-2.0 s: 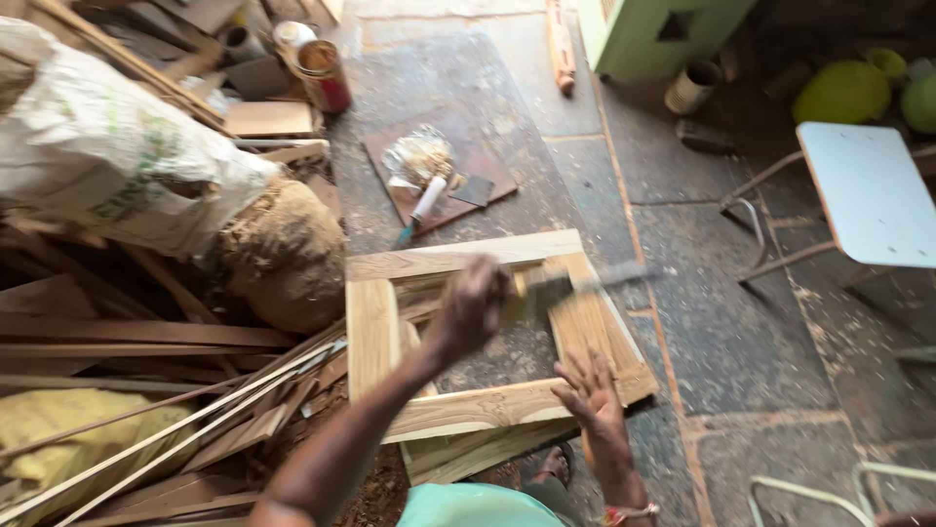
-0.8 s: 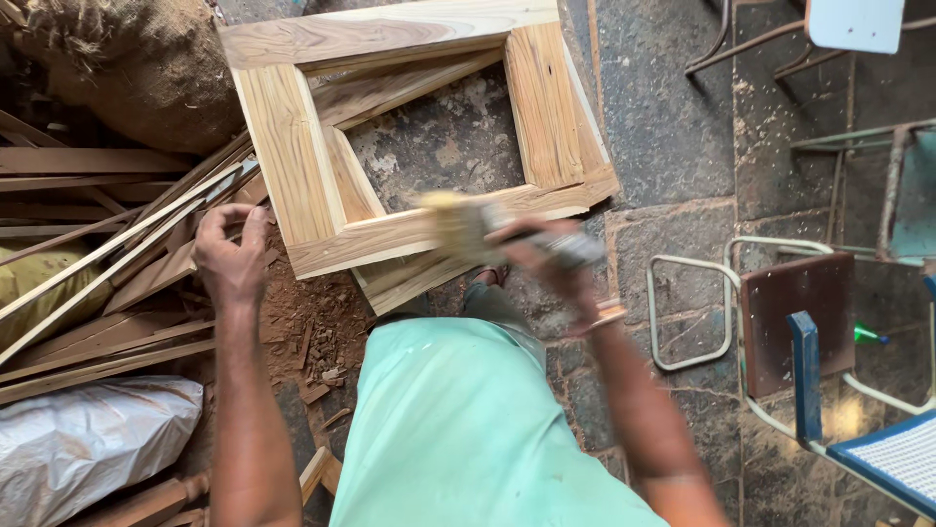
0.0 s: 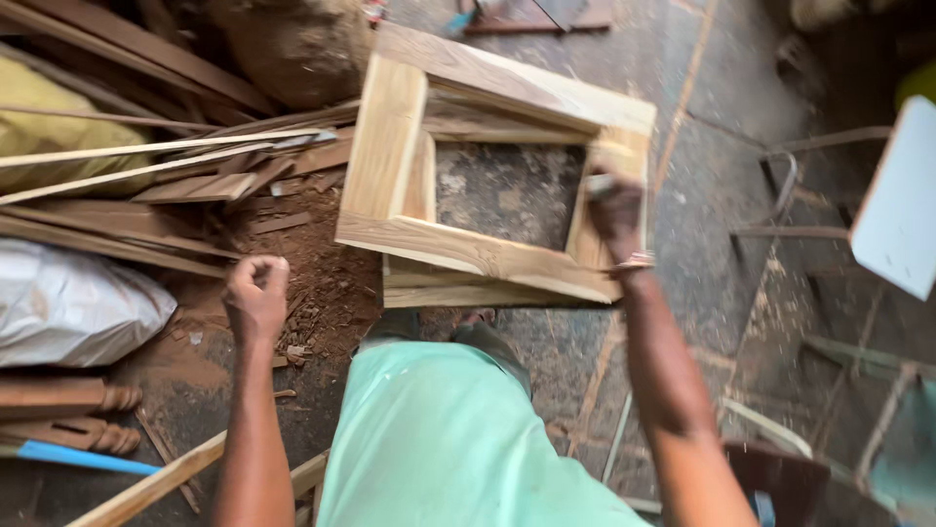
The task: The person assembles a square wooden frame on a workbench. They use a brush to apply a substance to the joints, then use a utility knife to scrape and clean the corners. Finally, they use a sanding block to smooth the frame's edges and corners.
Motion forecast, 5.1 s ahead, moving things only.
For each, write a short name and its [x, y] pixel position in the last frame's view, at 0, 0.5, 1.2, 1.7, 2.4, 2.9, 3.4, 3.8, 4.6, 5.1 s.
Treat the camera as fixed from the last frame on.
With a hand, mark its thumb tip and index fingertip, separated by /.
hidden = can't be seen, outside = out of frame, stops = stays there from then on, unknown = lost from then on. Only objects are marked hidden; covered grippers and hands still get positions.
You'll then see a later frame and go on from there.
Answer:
paint brush with pale bristles: [608, 164] [319, 116] [380, 279] [630, 297] [622, 301] [634, 219] [635, 192] [627, 70] [589, 70] [589, 70]
rectangular wooden frame: [500, 168] [500, 168] [500, 168] [500, 168] [500, 168] [496, 176] [509, 195] [519, 193] [521, 191] [516, 185]
putty knife with white and teal handle: [465, 18] [465, 18] [465, 18] [465, 18] [465, 18] [465, 18] [465, 18] [465, 18] [474, 26] [474, 42]
left hand: [283, 260]/[276, 265] [289, 357]/[285, 366] [269, 283]/[269, 294] [328, 307]/[321, 308] [318, 327]/[307, 330] [376, 145]/[316, 139] [414, 182]/[353, 160] [392, 106]/[340, 123] [394, 140]/[356, 157] [398, 136]/[360, 150]
right hand: [577, 175]/[579, 170] [335, 140]/[325, 126] [398, 294]/[388, 280] [643, 299]/[632, 303] [628, 320]/[623, 300] [628, 248]/[625, 238] [642, 205]/[624, 197] [606, 82]/[605, 86] [502, 79]/[502, 57] [544, 42]/[575, 23]

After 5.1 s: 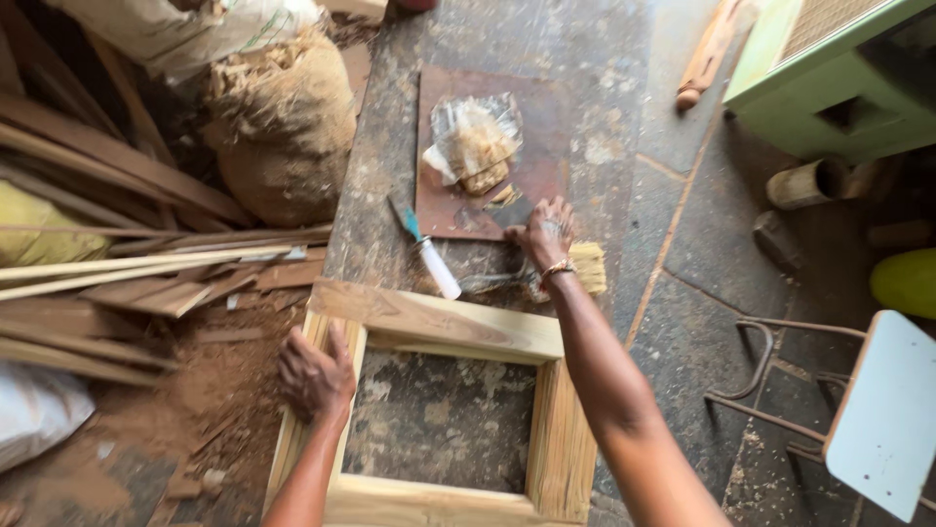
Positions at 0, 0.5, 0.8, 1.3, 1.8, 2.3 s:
flat metal scraper blade: [526, 199] [535, 180] [516, 195] [524, 222] [514, 201] [588, 354]
right hand: [506, 232]/[538, 221] [546, 190]/[548, 178] [526, 212]/[512, 195] [544, 230]/[529, 227] [533, 192]/[513, 185] [613, 360]/[595, 344]

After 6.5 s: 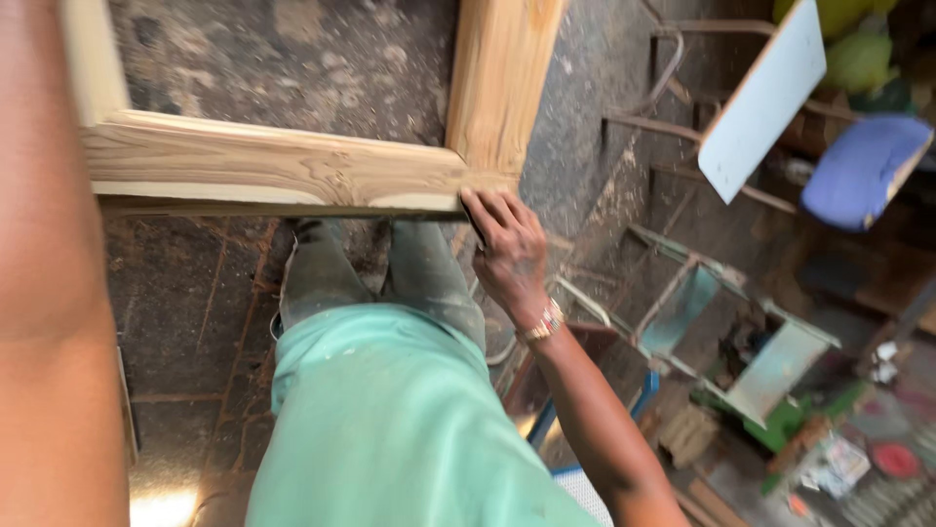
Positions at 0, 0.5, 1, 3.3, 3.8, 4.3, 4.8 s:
flat metal scraper blade: [472, 220] [461, 226] [433, 205] hidden hidden outside outside
right hand: [492, 223]/[472, 182] [488, 229]/[467, 190] [455, 217]/[445, 180] unknown

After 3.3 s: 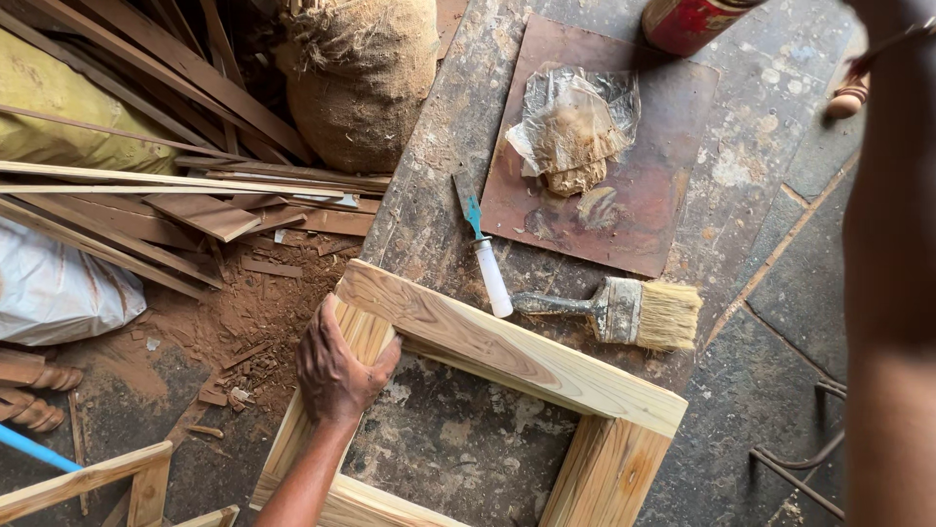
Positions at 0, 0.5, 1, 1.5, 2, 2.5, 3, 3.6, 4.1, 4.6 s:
flat metal scraper blade: hidden hidden [782, 31] [630, 148] [628, 176] [599, 231] [644, 213] [569, 214] [617, 240] [603, 211]
left hand: [395, 340]/[325, 296] [396, 342]/[325, 299] [400, 339]/[328, 296] [405, 338]/[333, 294] [406, 336]/[337, 293] [410, 341]/[338, 294] [502, 176]/[483, 177] [507, 202]/[501, 143] [506, 203]/[498, 147] [509, 204]/[502, 152]

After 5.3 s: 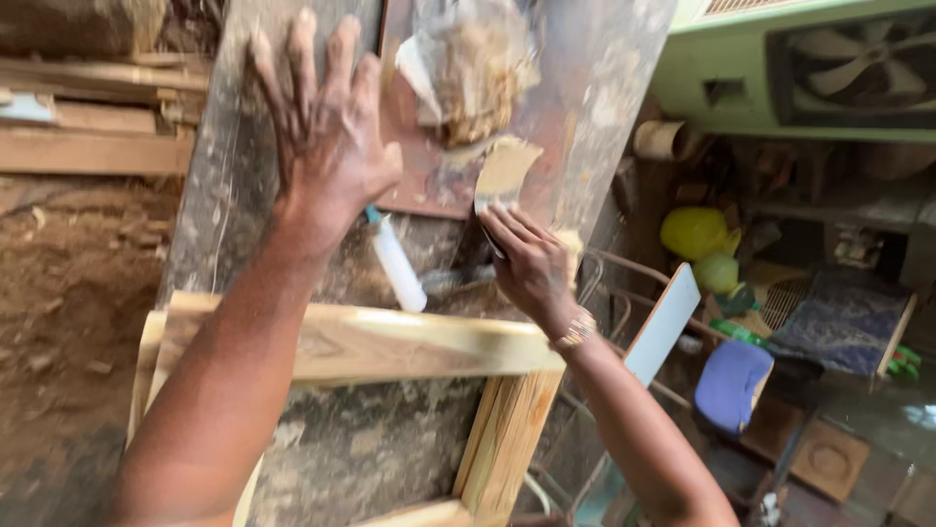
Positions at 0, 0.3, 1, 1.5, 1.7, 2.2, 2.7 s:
flat metal scraper blade: [494, 215] [535, 174] [478, 197] [529, 193] [524, 177] [506, 161] [487, 189]
right hand: [509, 223]/[492, 207] [547, 166]/[526, 154] [491, 194]/[476, 179] [553, 186]/[541, 199] [542, 165]/[520, 152] [535, 149]/[507, 130] [497, 198]/[487, 174]

